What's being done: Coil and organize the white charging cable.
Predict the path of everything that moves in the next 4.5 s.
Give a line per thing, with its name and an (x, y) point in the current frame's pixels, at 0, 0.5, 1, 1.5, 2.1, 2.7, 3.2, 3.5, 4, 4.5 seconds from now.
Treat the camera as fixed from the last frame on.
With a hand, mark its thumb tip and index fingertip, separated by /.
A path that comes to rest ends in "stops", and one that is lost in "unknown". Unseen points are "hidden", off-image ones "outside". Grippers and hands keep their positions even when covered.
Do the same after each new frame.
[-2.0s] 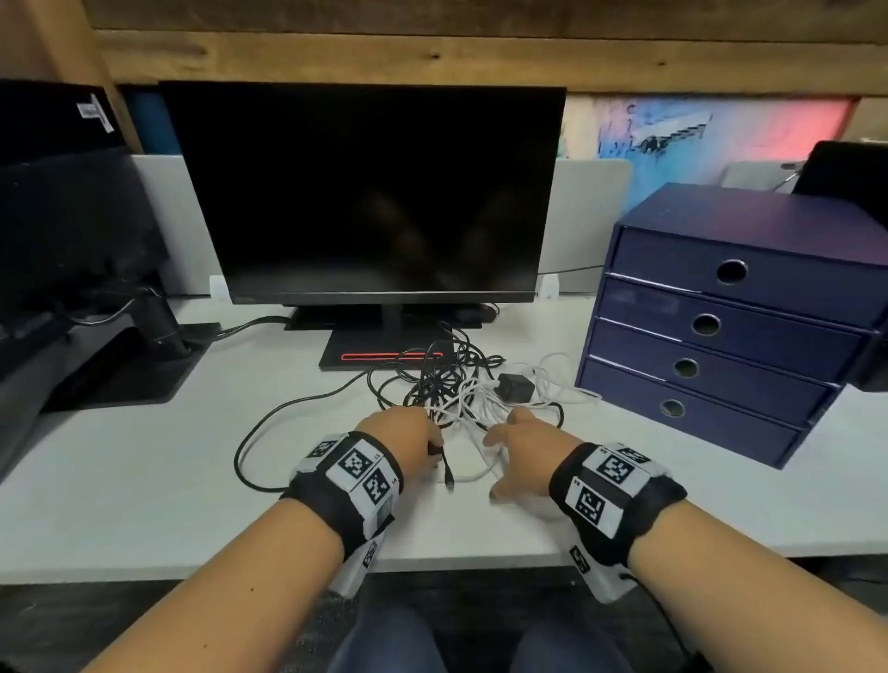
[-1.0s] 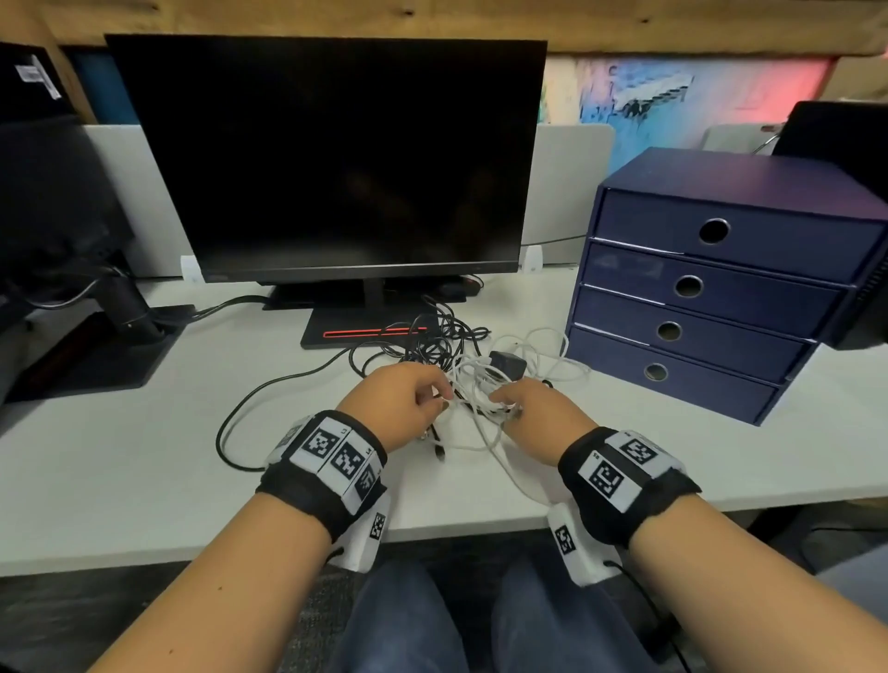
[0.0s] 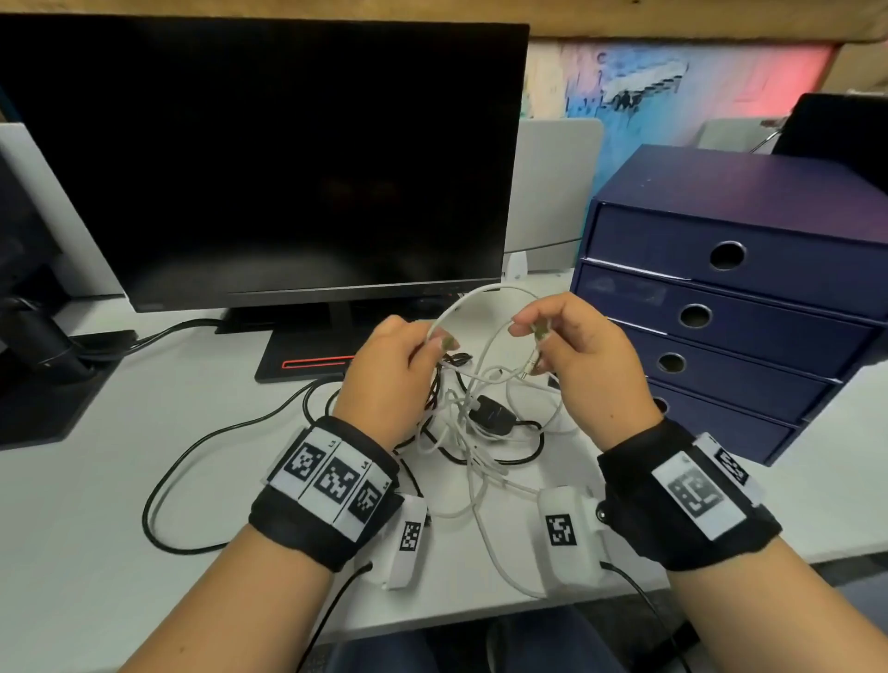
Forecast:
white charging cable with black adapter: (494, 413) (494, 413) (494, 413) (494, 413) (501, 395) (488, 405) (476, 398) (479, 377) (456, 324) (499, 330)
white USB data cable: (475, 389) (461, 399) (445, 413) (416, 414) (461, 531) stops
left hand: (442, 332)/(457, 341) (422, 340)/(443, 350) (423, 314)/(466, 323) (332, 280)/(363, 266) (419, 340)/(442, 384) (462, 382)/(476, 383) (468, 380)/(475, 378) (425, 351)/(420, 346) (349, 265)/(353, 265) (368, 296)/(394, 274)
right hand: (548, 342)/(515, 327) (542, 338)/(545, 298) (502, 347)/(473, 325) (484, 363)/(472, 379) (548, 336)/(504, 330) (549, 310)/(523, 289) (467, 400)/(456, 376) (486, 333)/(491, 354) (530, 277)/(530, 296) (510, 298)/(501, 303)

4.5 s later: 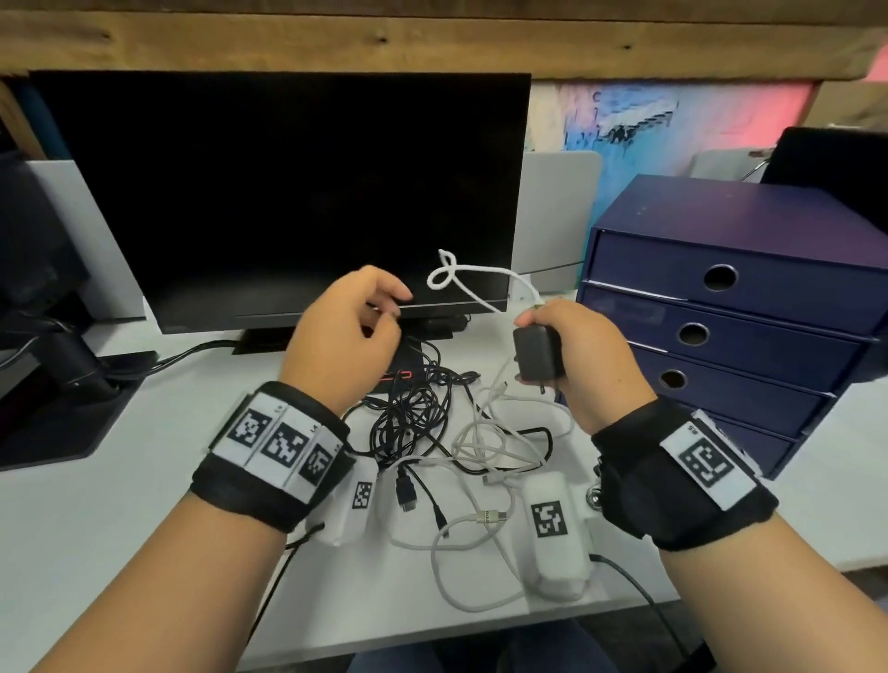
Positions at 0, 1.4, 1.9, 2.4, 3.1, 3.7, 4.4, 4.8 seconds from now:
white charging cable with black adapter: (511, 347) (451, 351) (451, 371) (425, 371) (448, 377) (440, 380) (433, 354) (448, 369)
left hand: (389, 316)/(414, 296) (399, 343)/(418, 341) (429, 327)/(462, 318) (412, 306)/(442, 299) (445, 323)/(473, 342) (446, 314)/(485, 322) (432, 307)/(459, 302) (439, 332)/(458, 348)
right hand: (520, 317)/(512, 322) (511, 332)/(505, 337) (485, 355)/(472, 352) (460, 392)/(439, 398) (474, 324)/(480, 319) (477, 286)/(437, 259) (436, 379)/(413, 364) (447, 362)/(454, 342)

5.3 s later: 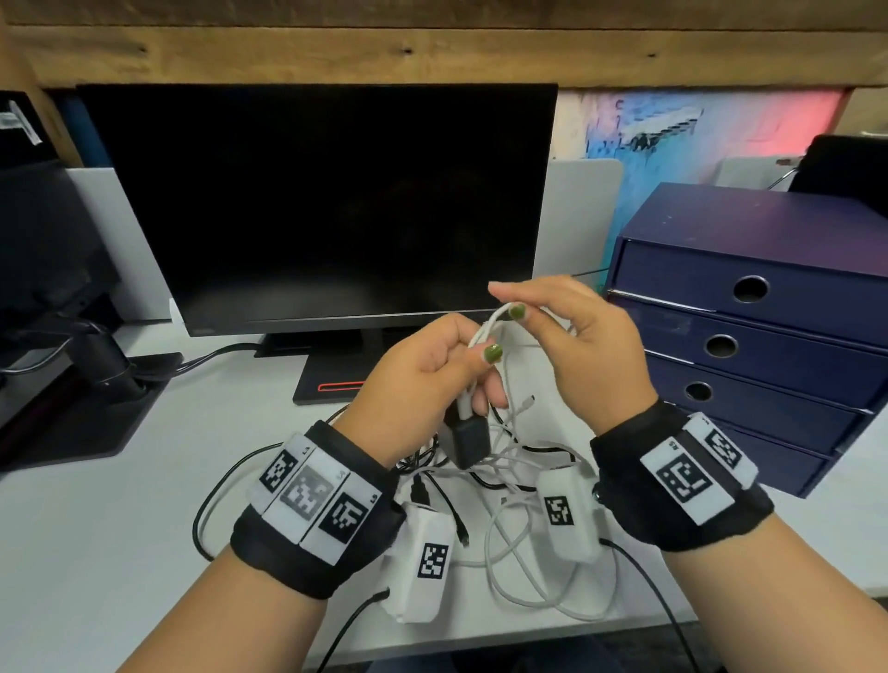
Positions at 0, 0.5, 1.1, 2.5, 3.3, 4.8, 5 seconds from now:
white charging cable with black adapter: (483, 377) (456, 362) (464, 350) (470, 313) (454, 343) (465, 349) (477, 378)
left hand: (493, 342)/(497, 363) (459, 316)/(471, 328) (484, 343)/(479, 352) (466, 286)/(486, 291) (448, 306)/(440, 339) (460, 320)/(473, 347) (472, 322)/(486, 356)
right hand: (520, 306)/(494, 279) (463, 404)/(432, 360) (499, 380)/(481, 359) (465, 362)/(461, 379) (512, 330)/(493, 322) (460, 388)/(448, 388) (472, 352)/(473, 346)

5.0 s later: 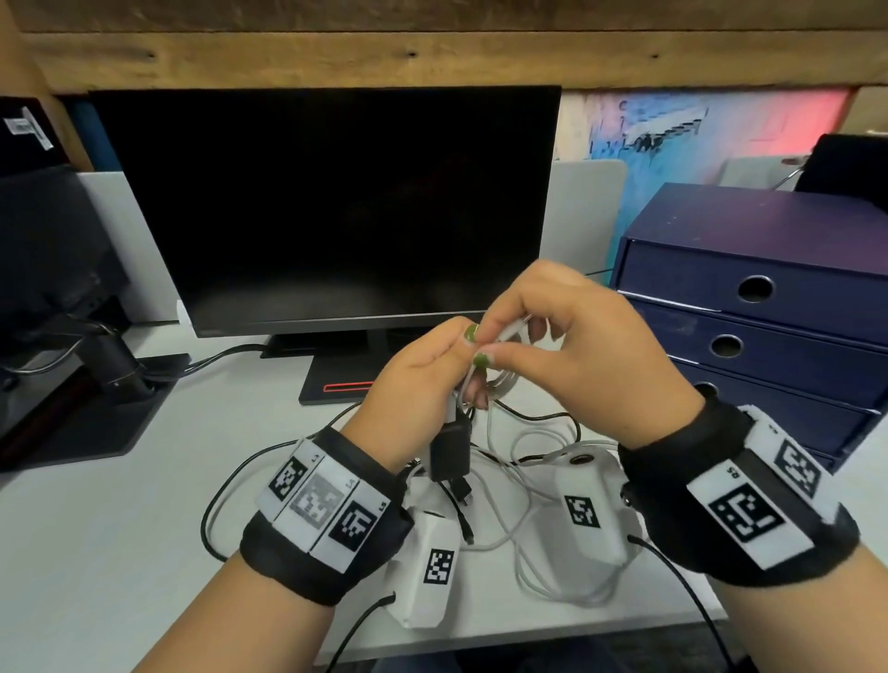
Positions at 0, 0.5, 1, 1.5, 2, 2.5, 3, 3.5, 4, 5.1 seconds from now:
white charging cable with black adapter: (483, 377) (479, 360) (487, 344) (483, 345) (495, 350) (485, 355) (462, 360) (455, 367) (466, 369) (461, 374)
left hand: (477, 322)/(492, 356) (461, 317)/(488, 351) (466, 317)/(464, 310) (453, 312)/(462, 314) (487, 340)/(492, 339) (479, 340)/(491, 338) (459, 343)/(456, 302) (447, 336)/(461, 315) (439, 326)/(441, 317) (435, 320)/(439, 313)
right hand: (478, 351)/(479, 345) (494, 345)/(472, 306) (508, 329)/(490, 306) (513, 331)/(492, 306) (516, 325)/(496, 317) (509, 326)/(482, 329) (487, 337)/(474, 311) (472, 341)/(457, 315) (468, 359)/(469, 305) (486, 352)/(464, 319)

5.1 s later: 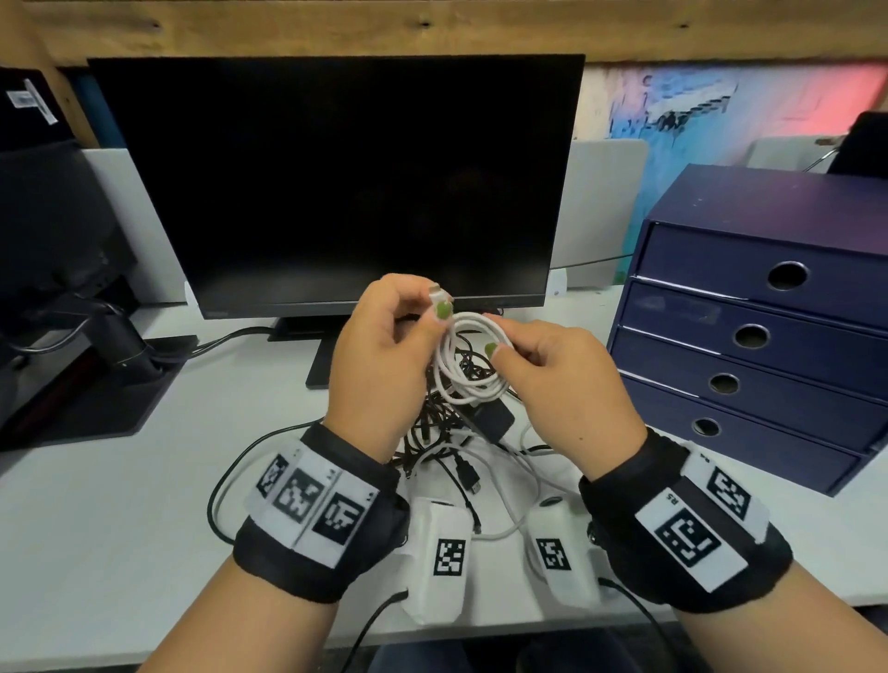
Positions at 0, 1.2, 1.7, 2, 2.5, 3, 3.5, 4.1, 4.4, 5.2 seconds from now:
white charging cable with black adapter: (472, 361) (463, 359) (451, 360) (440, 373) (454, 366) (452, 336) (475, 344) (481, 355) (480, 360) (595, 365)
left hand: (445, 303)/(449, 296) (405, 269)/(410, 263) (389, 260)/(394, 256) (444, 291)/(447, 294) (452, 328)/(473, 330) (435, 312)/(454, 304) (476, 334)/(479, 310) (474, 337)/(486, 323) (476, 333)/(491, 318) (549, 329)/(560, 320)
right hand: (498, 338)/(475, 303) (481, 329)/(482, 368) (481, 334)/(466, 323) (458, 336)/(431, 320) (466, 326)/(464, 324) (478, 342)/(460, 284) (496, 315)/(491, 279) (492, 344)/(483, 297) (496, 342)/(487, 302) (582, 424)/(570, 383)

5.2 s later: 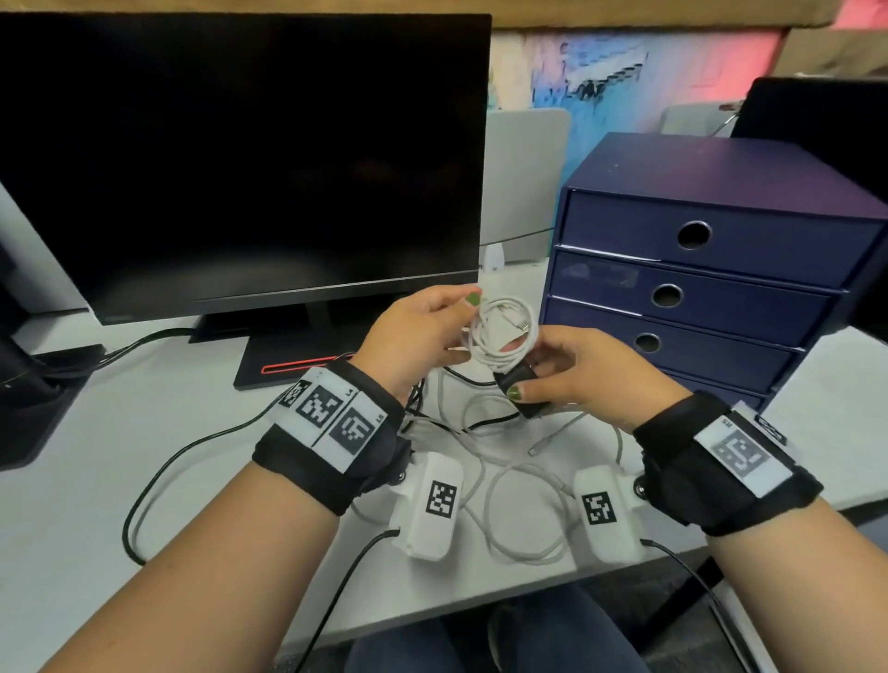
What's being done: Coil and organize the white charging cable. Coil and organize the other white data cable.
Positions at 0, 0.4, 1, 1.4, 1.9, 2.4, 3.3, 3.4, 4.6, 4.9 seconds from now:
white charging cable with black adapter: (504, 337) (588, 298) (572, 386) (561, 401) (548, 411) (548, 411) hidden hidden hidden hidden
white USB data cable: (513, 486) (530, 479) (517, 471) (491, 458) (468, 435) (457, 434) (426, 440) (420, 440) (395, 379) (386, 374)
left hand: (473, 304)/(485, 294) (521, 451)/(548, 421) (450, 392)/(471, 389) (401, 331)/(432, 327) (363, 305)/(386, 284) (344, 328)/(372, 307) (427, 373)/(456, 364) (418, 367)/(450, 361) (377, 292)/(410, 241) (369, 312)/(408, 263)
right hand: (513, 396)/(500, 356) (571, 349)/(565, 324) (585, 418)/(584, 400) (576, 429)/(576, 405) (565, 368)/(572, 376) (534, 392)/(528, 404) (456, 341)/(409, 299) (449, 336)/(404, 308) (416, 351)/(359, 320) (425, 360)/(410, 319)

